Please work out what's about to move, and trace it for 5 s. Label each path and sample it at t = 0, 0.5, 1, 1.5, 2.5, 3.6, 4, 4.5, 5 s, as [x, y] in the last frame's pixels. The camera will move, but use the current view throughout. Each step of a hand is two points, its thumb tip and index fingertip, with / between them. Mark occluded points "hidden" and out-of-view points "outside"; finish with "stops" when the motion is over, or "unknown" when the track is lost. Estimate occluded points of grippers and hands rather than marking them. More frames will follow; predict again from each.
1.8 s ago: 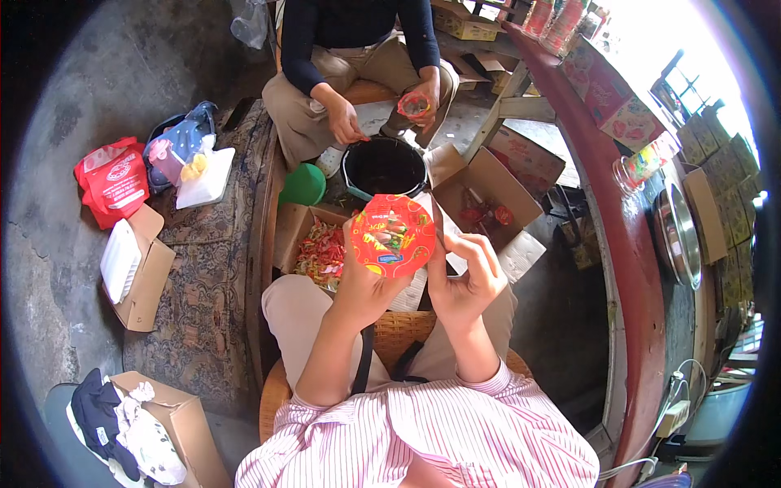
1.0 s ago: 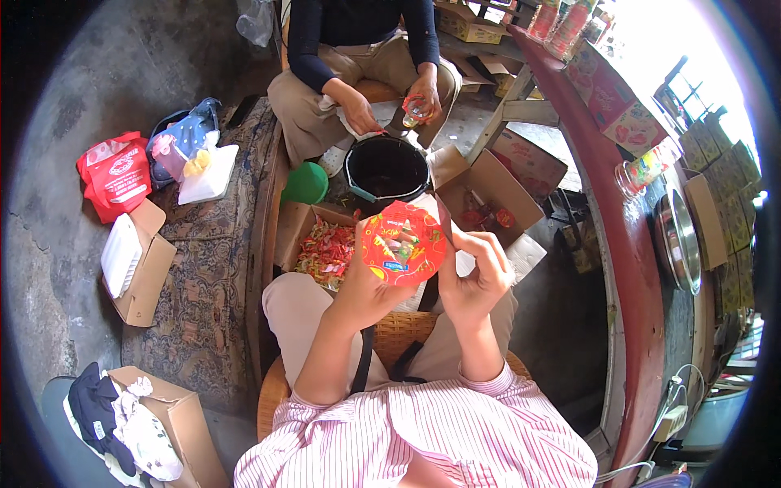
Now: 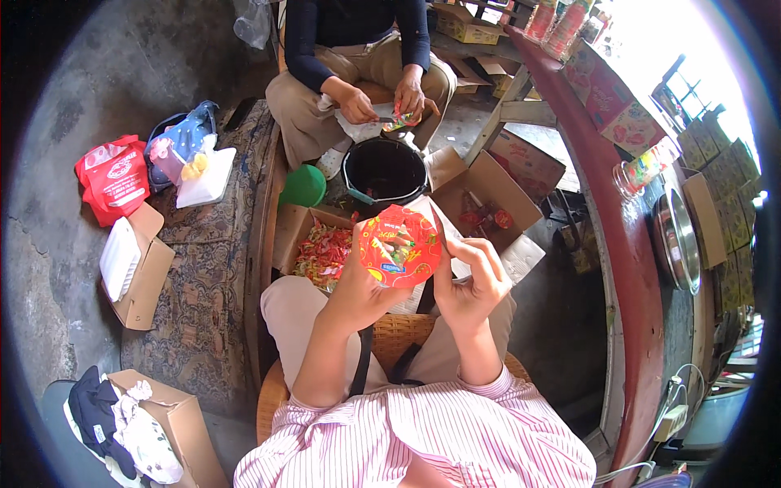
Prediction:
plastic cup with red film lid: [400, 246] [405, 251] [393, 246] [390, 246] [395, 243] [395, 249] [392, 248] [386, 246] [377, 252]
small metal knife blade: [439, 229] [438, 224] [433, 231] [433, 233] [435, 231] [429, 225] [429, 228] [424, 230] [411, 227]
left hand: [419, 287]/[404, 234] [420, 287]/[406, 236] [415, 278]/[401, 235] [412, 279]/[392, 229] [414, 278]/[386, 226] [414, 281]/[389, 232] [411, 280]/[390, 236] [407, 279]/[385, 235] [398, 286]/[385, 250]
right hand: [444, 246]/[449, 236] [442, 245]/[446, 232] [433, 247]/[440, 242] [432, 252]/[441, 248] [439, 250]/[443, 243] [433, 245]/[436, 236] [431, 247]/[435, 242] [427, 248]/[431, 243] [415, 249]/[418, 240]

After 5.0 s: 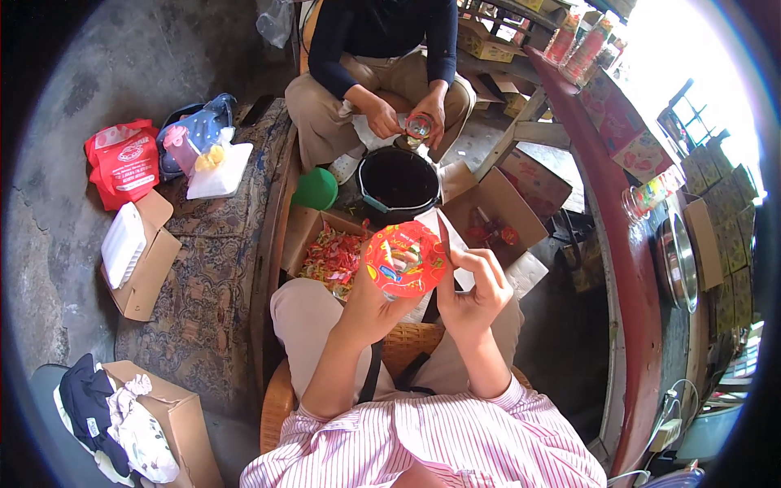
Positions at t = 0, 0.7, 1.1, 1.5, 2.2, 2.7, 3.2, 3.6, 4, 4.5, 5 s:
plastic cup with red film lid: [406, 259] [407, 265] [413, 271] [415, 247] [409, 234] [413, 236] [411, 240] [399, 238] [410, 242] [406, 242] [404, 249]
small metal knife blade: [444, 237] [448, 240] [448, 238] [463, 239] [463, 250] [456, 245] [456, 224] [449, 234] [451, 230] [448, 235] [445, 235]
left hand: [425, 293]/[414, 258] [426, 302]/[421, 260] [434, 306]/[421, 252] [439, 281]/[413, 226] [435, 275]/[393, 220] [435, 268]/[386, 225] [429, 268]/[386, 227] [416, 266]/[387, 226] [429, 272]/[394, 222] [422, 272]/[393, 221] [419, 278]/[392, 229]
right hand: [446, 257]/[451, 249] [451, 263]/[455, 253] [453, 262]/[456, 251] [463, 253]/[471, 247] [458, 262]/[470, 259] [451, 257]/[463, 252] [451, 240]/[461, 231] [448, 249]/[455, 246] stops

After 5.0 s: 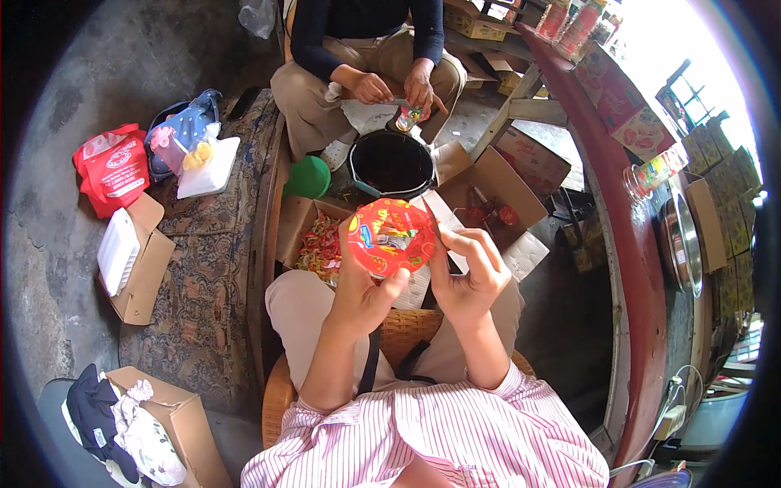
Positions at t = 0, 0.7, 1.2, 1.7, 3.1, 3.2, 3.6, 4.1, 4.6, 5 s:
plastic cup with red film lid: [392, 238] [396, 244] [401, 254] [404, 260] [413, 249] [414, 250] [414, 253] [418, 261] [411, 253] [414, 260]
small metal knife blade: [433, 222] [435, 214] [444, 225] [450, 231] [462, 235] stops
left hand: [408, 268]/[379, 218] [410, 277]/[390, 223] [430, 283]/[412, 235] [430, 294]/[413, 236] [437, 287]/[421, 232] [437, 287]/[421, 233] [438, 291]/[418, 232] [437, 298]/[422, 239] [441, 288]/[418, 227] [437, 297]/[414, 232]
right hand: [439, 241]/[443, 231] [444, 240]/[449, 228] [444, 248]/[452, 238] [447, 252]/[456, 244] [456, 250]/[468, 246] stops

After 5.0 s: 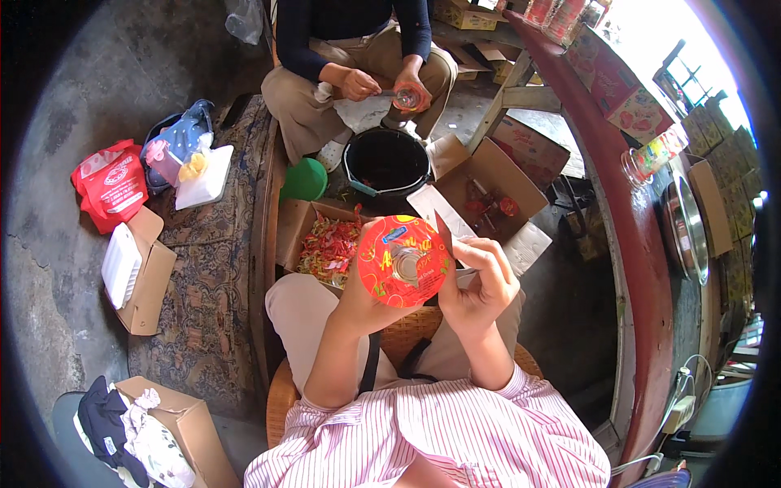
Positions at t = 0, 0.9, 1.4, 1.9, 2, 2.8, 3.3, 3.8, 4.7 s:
plastic cup with red film lid: [403, 260] [406, 266] [406, 261] [399, 249] [401, 249] [384, 248] [383, 250] [380, 250] [367, 233]
small metal knife blade: [445, 234] [445, 233] [443, 228] [443, 232] [445, 230] [422, 221] [421, 225] [421, 219] [384, 194]
left hand: [428, 297]/[401, 232] [429, 298]/[416, 235] [430, 291]/[404, 224] [427, 283]/[414, 234] [427, 283]/[413, 234] [409, 281]/[395, 230] [407, 280]/[393, 232] [403, 282]/[392, 233] [384, 259]/[373, 212]
right hand: [445, 251]/[452, 244] [447, 250]/[451, 243] [447, 244]/[453, 236] [445, 245]/[452, 240] [446, 244]/[451, 238] [426, 240]/[430, 229] [425, 243]/[428, 231] [424, 241]/[430, 231] [394, 214]/[393, 206]

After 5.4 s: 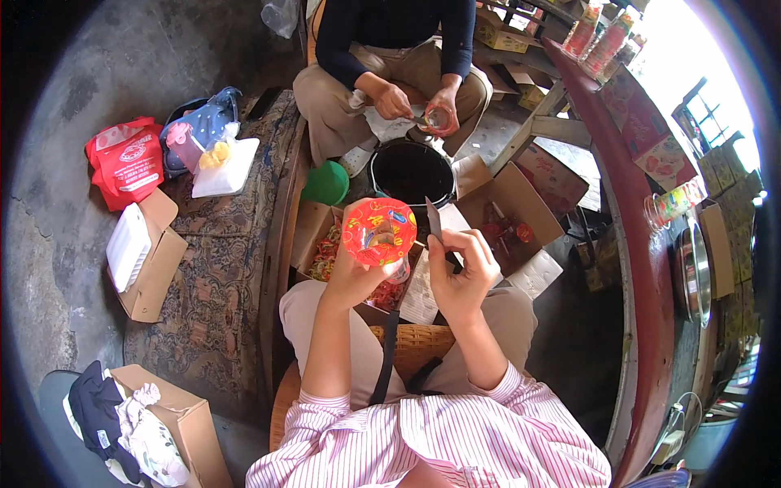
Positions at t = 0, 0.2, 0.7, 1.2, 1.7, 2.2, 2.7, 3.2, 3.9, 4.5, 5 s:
plastic cup with red film lid: [379, 233] [385, 225] [414, 234] [429, 255] [430, 264] [448, 272] [434, 264] [429, 261] [418, 262] [433, 270] [422, 260]
small metal knife blade: [434, 221] [446, 229] [474, 243] [479, 261] [476, 259] [487, 245] [462, 264] [454, 257] [469, 256] [482, 229] [449, 256]
left hand: [399, 258]/[379, 207] [405, 259]/[376, 200] [430, 267]/[387, 195] [459, 285]/[396, 216] [465, 295]/[398, 226] [476, 308]/[420, 230] [467, 302]/[410, 224] [453, 285]/[401, 222] [450, 287]/[388, 223] [457, 300]/[410, 230] [448, 286]/[389, 221]
right hand: [436, 238]/[442, 233] [443, 246]/[452, 244] [468, 259]/[479, 254] [475, 272]/[489, 268] [472, 273]/[486, 267] [482, 264]/[493, 256] [490, 273]/[491, 259] [486, 271]/[486, 253] [469, 274]/[480, 265] [479, 252]/[489, 240] [480, 269]/[478, 252]

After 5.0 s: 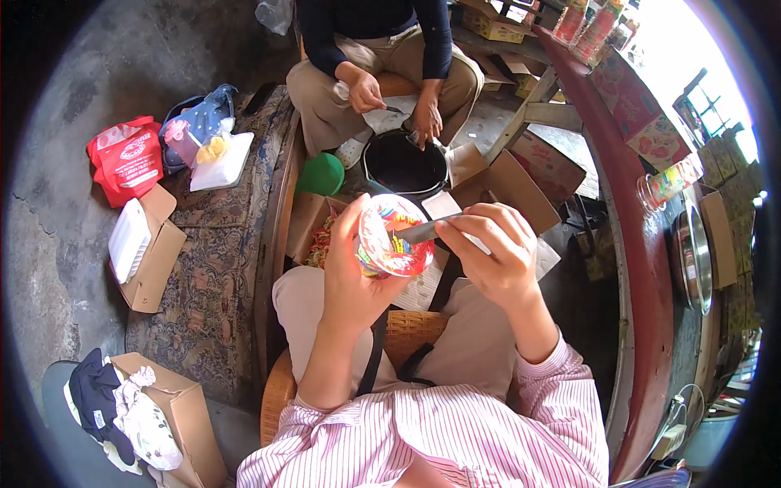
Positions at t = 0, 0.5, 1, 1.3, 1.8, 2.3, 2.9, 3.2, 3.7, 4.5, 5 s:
plastic cup with red film lid: [395, 237] [400, 236] [407, 238] [415, 242] [412, 244] [421, 257] [410, 228] [412, 230] [423, 242] [422, 256] [420, 230]
small metal knife blade: [421, 232] [418, 233] [432, 234] [435, 225] [439, 223] [435, 230] [432, 217] [434, 217] [443, 225] [438, 228] [451, 210]
left hand: [423, 263]/[361, 198] [425, 266]/[374, 198] [432, 270]/[391, 201] [435, 277]/[403, 205] [428, 283]/[404, 211] [427, 293]/[422, 229] [424, 268]/[406, 212] [424, 265]/[404, 214] [432, 290]/[427, 231] [409, 315]/[445, 270] [441, 265]/[414, 214]
right hand: [455, 245]/[450, 226] [452, 249]/[439, 223] [461, 241]/[453, 204] [458, 243]/[450, 208] [459, 242]/[450, 206] [450, 248]/[442, 211] [454, 227]/[448, 189] [457, 229]/[449, 193] [454, 237]/[444, 199] [450, 240]/[449, 206] [460, 228]/[449, 192]

